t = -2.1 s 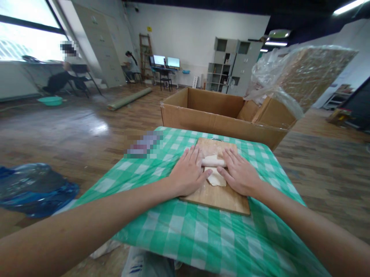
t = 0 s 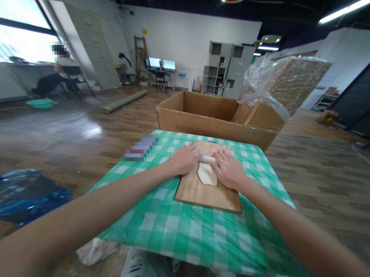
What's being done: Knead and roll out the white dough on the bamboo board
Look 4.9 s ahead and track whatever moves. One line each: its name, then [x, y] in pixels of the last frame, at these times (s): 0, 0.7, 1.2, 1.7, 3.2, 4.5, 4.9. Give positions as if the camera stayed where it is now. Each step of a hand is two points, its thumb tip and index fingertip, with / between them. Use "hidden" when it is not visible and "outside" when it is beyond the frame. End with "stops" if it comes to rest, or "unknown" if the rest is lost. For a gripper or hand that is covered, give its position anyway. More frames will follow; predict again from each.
right hand: [212, 160]/[213, 152] [218, 156]/[216, 153] [217, 156]/[217, 151] [213, 163]/[214, 153] [214, 153]/[210, 150] [213, 153]/[212, 150] [211, 162]/[216, 151]

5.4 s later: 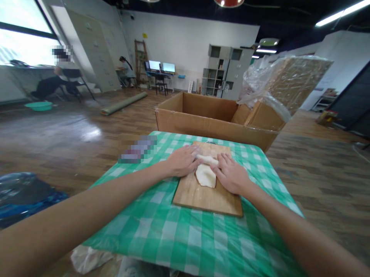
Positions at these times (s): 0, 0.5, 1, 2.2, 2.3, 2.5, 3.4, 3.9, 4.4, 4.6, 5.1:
wooden rolling pin: [207, 160] [209, 156] [208, 167] [209, 166] [208, 164] [210, 159] [208, 169] [205, 161] [203, 158] [207, 165] [210, 159]
left hand: [202, 161]/[201, 152] [205, 150]/[203, 147] [202, 176]/[199, 164] [204, 174]/[200, 157] [204, 171]/[201, 155] [205, 154]/[203, 148] [204, 183]/[200, 172] [197, 156]/[191, 148] [198, 152]/[196, 146] [199, 163]/[196, 152] [207, 150]/[205, 143]

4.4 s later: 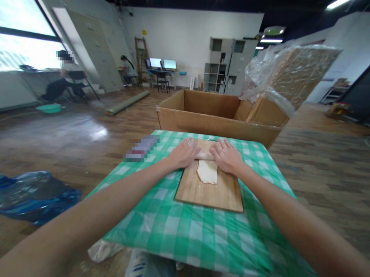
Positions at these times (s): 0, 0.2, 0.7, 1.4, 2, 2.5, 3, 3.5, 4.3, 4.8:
wooden rolling pin: [205, 156] [209, 163] [212, 157] [211, 161] [209, 154] [209, 157] [207, 167] [202, 155] [212, 163] [215, 155]
left hand: [200, 150]/[197, 145] [200, 161]/[197, 150] [209, 148]/[206, 141] unknown
right hand: [213, 153]/[210, 149] [213, 173]/[217, 160] [223, 158]/[219, 152] [217, 166]/[221, 154] unknown

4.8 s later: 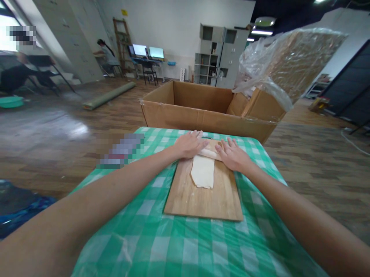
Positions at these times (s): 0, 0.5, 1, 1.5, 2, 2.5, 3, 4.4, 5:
wooden rolling pin: [209, 154] [205, 173] [204, 163] [201, 157] [207, 169] [213, 157] [211, 163] [204, 165] [206, 166]
left hand: [207, 144]/[203, 136] [199, 185]/[195, 169] [199, 158]/[193, 147] [197, 150]/[198, 144] [203, 160]/[203, 150] [212, 147]/[207, 140] [207, 162]/[200, 159] [200, 154]/[199, 145] [204, 155]/[199, 143]
right hand: [219, 152]/[216, 147] [218, 179]/[219, 173] [210, 158]/[209, 148] unknown

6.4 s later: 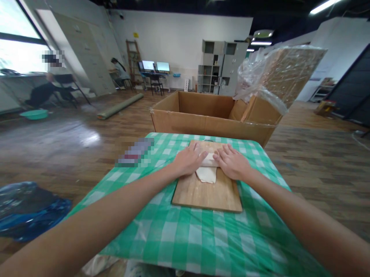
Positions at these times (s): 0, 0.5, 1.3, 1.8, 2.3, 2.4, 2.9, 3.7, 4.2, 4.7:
wooden rolling pin: [209, 162] [208, 159] [211, 175] [211, 157] [212, 163] [214, 167] [209, 176] [204, 158] [205, 171] [206, 172]
left hand: [205, 155]/[204, 147] [206, 149]/[205, 144] [209, 182]/[202, 161] [210, 149]/[210, 146] [211, 158]/[206, 148] [211, 166]/[206, 153] [192, 179]/[196, 177] [199, 148]/[196, 143] [200, 175]/[196, 159] [202, 181]/[196, 162]
right hand: [215, 158]/[216, 153] [213, 152]/[216, 144] [216, 197]/[221, 167] [219, 154]/[215, 149] [217, 164]/[220, 156] [217, 170]/[220, 158] [224, 186]/[221, 169] [209, 150]/[211, 142] [211, 180]/[217, 159] [213, 188]/[218, 164]

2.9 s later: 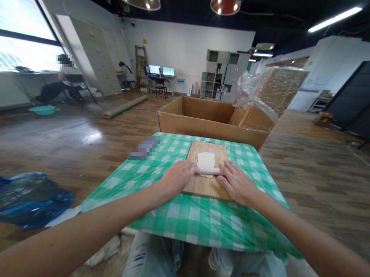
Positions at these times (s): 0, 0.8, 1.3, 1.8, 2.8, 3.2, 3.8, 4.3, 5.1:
wooden rolling pin: [208, 170] [204, 157] [204, 166] [205, 167] [206, 166] [205, 169] [209, 156] [209, 152] [212, 169]
left hand: [193, 172]/[196, 171] [200, 147]/[197, 143] [200, 169]/[197, 156] [201, 173]/[197, 158] [203, 167]/[200, 154] [199, 177]/[200, 158] [206, 146]/[201, 140] [203, 144]/[200, 143] [209, 190]/[203, 164]
right hand: [219, 179]/[218, 166] [208, 149]/[211, 143] [209, 173]/[215, 157] [210, 180]/[215, 161] [210, 177]/[217, 160] [209, 191]/[216, 168] [215, 152]/[215, 147] [215, 145]/[213, 142] [221, 185]/[223, 167]

